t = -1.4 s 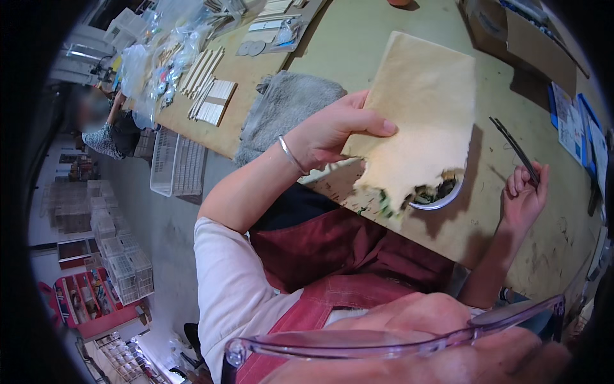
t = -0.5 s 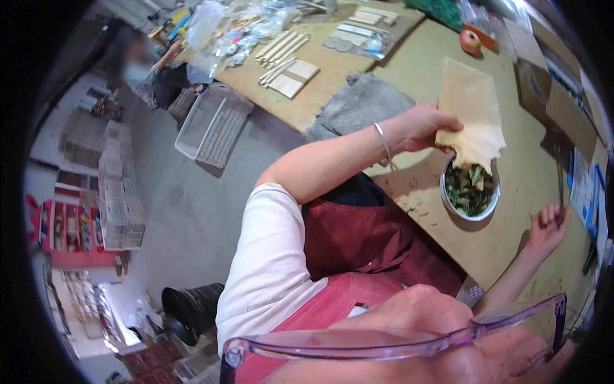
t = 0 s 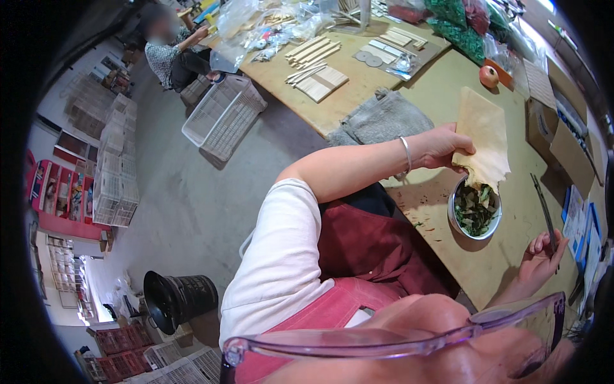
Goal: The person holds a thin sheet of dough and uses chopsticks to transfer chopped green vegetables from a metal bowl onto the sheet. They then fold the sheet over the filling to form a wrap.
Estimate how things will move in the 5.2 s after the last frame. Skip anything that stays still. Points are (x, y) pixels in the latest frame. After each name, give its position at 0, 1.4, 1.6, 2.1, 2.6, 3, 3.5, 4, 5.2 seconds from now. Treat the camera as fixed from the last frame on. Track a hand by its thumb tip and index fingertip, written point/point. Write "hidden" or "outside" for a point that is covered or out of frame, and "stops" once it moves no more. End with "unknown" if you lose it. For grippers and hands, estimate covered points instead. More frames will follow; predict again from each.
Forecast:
pair of metal chopsticks: (548, 219) (555, 230) (563, 227) (588, 178) (591, 164) (595, 170) (579, 192) (572, 204) (567, 206)
right hand: (565, 242)/(556, 227) (571, 269)/(562, 249) (577, 268)/(568, 246) (603, 209)/(593, 187) (606, 186)/(593, 166) (609, 197)/(598, 175) (600, 227)/(586, 201) (597, 240)/(583, 212) (590, 235)/(574, 213)

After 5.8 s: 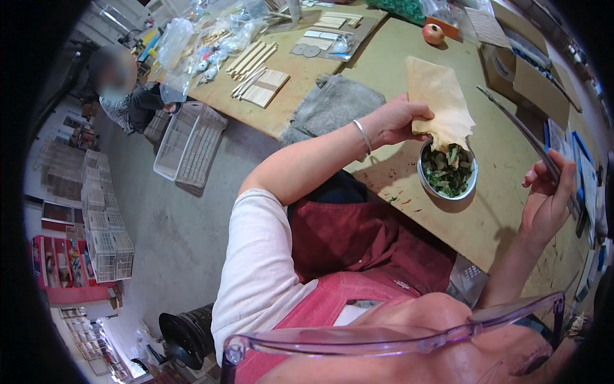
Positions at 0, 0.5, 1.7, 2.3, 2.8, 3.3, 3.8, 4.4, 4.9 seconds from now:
folded thin yellow flatbread: (439, 101) (443, 103) (439, 98) (446, 103) (448, 108) (448, 120) (453, 127) (455, 132) (464, 149)
pair of metal chopsticks: (538, 147) (571, 131) (511, 154) (517, 159) (514, 155) (501, 162) (501, 171) (498, 184) (504, 216)
left hand: (434, 113)/(438, 105) (436, 114)/(439, 108) (425, 108)/(425, 103) (430, 111)/(433, 113) (431, 111)/(435, 112) (433, 121)/(435, 126) (432, 111)/(442, 127) (433, 114)/(448, 129) (450, 137)/(458, 147)
right hand: (573, 168)/(549, 150) (600, 161)/(581, 137) (582, 205)/(554, 170) (555, 187)/(533, 171) (553, 172)/(531, 170) (540, 175)/(518, 169) (545, 179)/(525, 176) (548, 184)/(528, 186) (558, 204)/(536, 209)

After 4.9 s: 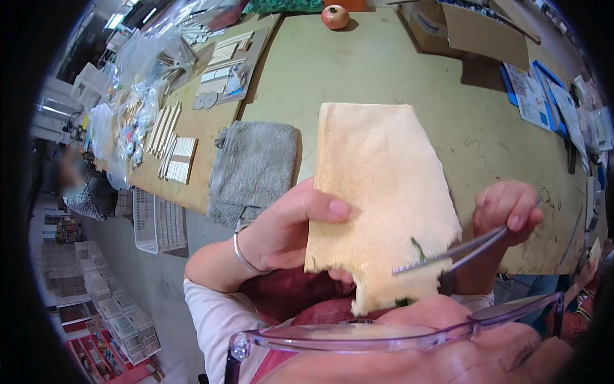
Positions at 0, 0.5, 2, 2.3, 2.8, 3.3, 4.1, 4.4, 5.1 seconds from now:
folded thin yellow flatbread: (380, 200) (369, 184) (341, 126) (323, 105) (317, 108) (308, 106) (305, 104) (303, 102) (310, 104)
pair of metal chopsticks: (465, 250) (489, 258) (478, 195) (463, 155) (450, 216) (463, 210) (433, 220) (419, 212) (443, 233)
left hand: (344, 209)/(379, 186) (332, 237)/(368, 181) (319, 138)/(334, 140) (313, 118)/(318, 116) (311, 118)/(316, 118) (303, 116)/(307, 115) (301, 114)/(305, 111) (300, 114)/(303, 109) (306, 115)/(310, 114)
right hand: (543, 216)/(512, 228) (551, 248)/(530, 249) (536, 167)/(513, 182) (503, 142)/(484, 149) (444, 201)/(446, 211) (464, 193)/(456, 195) (448, 219)/(439, 217) (424, 209)/(420, 207) (449, 234)/(446, 233)

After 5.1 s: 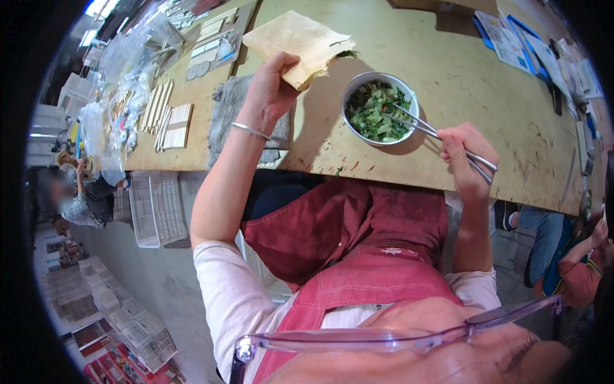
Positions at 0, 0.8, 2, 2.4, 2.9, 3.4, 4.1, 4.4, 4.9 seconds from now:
pair of metal chopsticks: (439, 137) (435, 136) (430, 140) (434, 131) (433, 128) (437, 133) (432, 122) (429, 117) (444, 127)
clump of chopped greens with red chili: hidden (379, 105) (379, 105) (379, 105) (379, 105) (379, 105) (379, 105) (378, 97) (386, 85)
right hand: (446, 136)/(443, 138) (442, 129)/(434, 129) (442, 141)/(434, 140) (435, 131)/(432, 129) (444, 135)/(439, 134) (441, 130)/(435, 128) (438, 116)/(430, 116) (432, 109)/(424, 110) (453, 125)/(447, 123)

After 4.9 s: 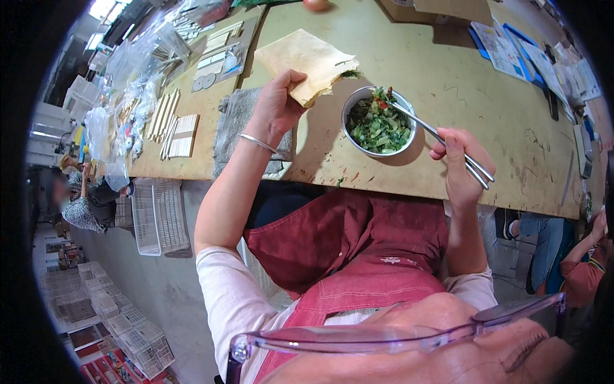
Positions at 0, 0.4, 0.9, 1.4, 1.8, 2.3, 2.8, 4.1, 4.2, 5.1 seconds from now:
folded thin yellow flatbread: (307, 63) (313, 66) (324, 69) (333, 71) (350, 76) (359, 78) (356, 75) (356, 80) (356, 81) (397, 148)
pair of metal chopsticks: (439, 137) (446, 139) (435, 136) (415, 146) (423, 144) (428, 118) (437, 124) (478, 119) (475, 126) (493, 220)
clump of chopped greens with red chili: (382, 98) (387, 89) (389, 84) (370, 94) (367, 109) (356, 113) (342, 115) (344, 112) (343, 111) (349, 236)
left hand: (302, 72)/(307, 72) (302, 68)/(311, 70) (310, 71)/(327, 70) (320, 73)/(338, 73) (329, 76)/(349, 80) (341, 77)/(360, 86) (338, 75)/(360, 84) (337, 81)/(349, 90) (336, 83)/(349, 89) (356, 164)/(392, 135)
right hand: (447, 135)/(442, 133) (454, 137)/(450, 134) (430, 136)/(435, 130) (411, 149)/(414, 141) (417, 141)/(417, 139) (434, 97)/(421, 105) (473, 109)/(451, 116) (538, 133)/(507, 132) (535, 139)/(504, 139) (560, 235)/(537, 216)

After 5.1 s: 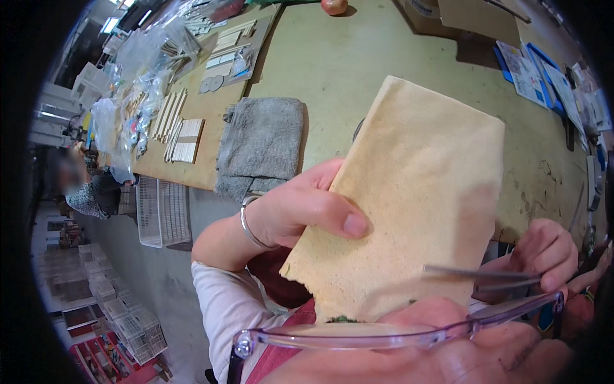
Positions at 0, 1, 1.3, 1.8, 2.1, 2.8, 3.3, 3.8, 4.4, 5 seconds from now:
folded thin yellow flatbread: (408, 206) (395, 206) (402, 211) (339, 83) (316, 74) (305, 70) (312, 71) stops
pair of metal chopsticks: (494, 278) (485, 267) (485, 288) (490, 175) (465, 181) (445, 177) (458, 178) (460, 177) (445, 176) (453, 190)
clump of chopped greens with red chili: (341, 319) (313, 303) (304, 310) (348, 122) (341, 97) (334, 97) (342, 99) stops
left hand: (360, 228)/(404, 184) (349, 228)/(400, 188) (341, 241)/(400, 188) (320, 97)/(338, 102) (312, 85)/(319, 86) (300, 85)/(313, 82) (309, 87)/(319, 87) stops
right hand: (555, 304)/(537, 284) (551, 297)/(533, 278) (544, 321)/(529, 298) (525, 174)/(509, 174) (474, 159)/(465, 169) (441, 163)/(435, 169) (460, 171)/(457, 174) (469, 169)/(459, 170) (452, 172)/(445, 169) (457, 186)/(452, 185)

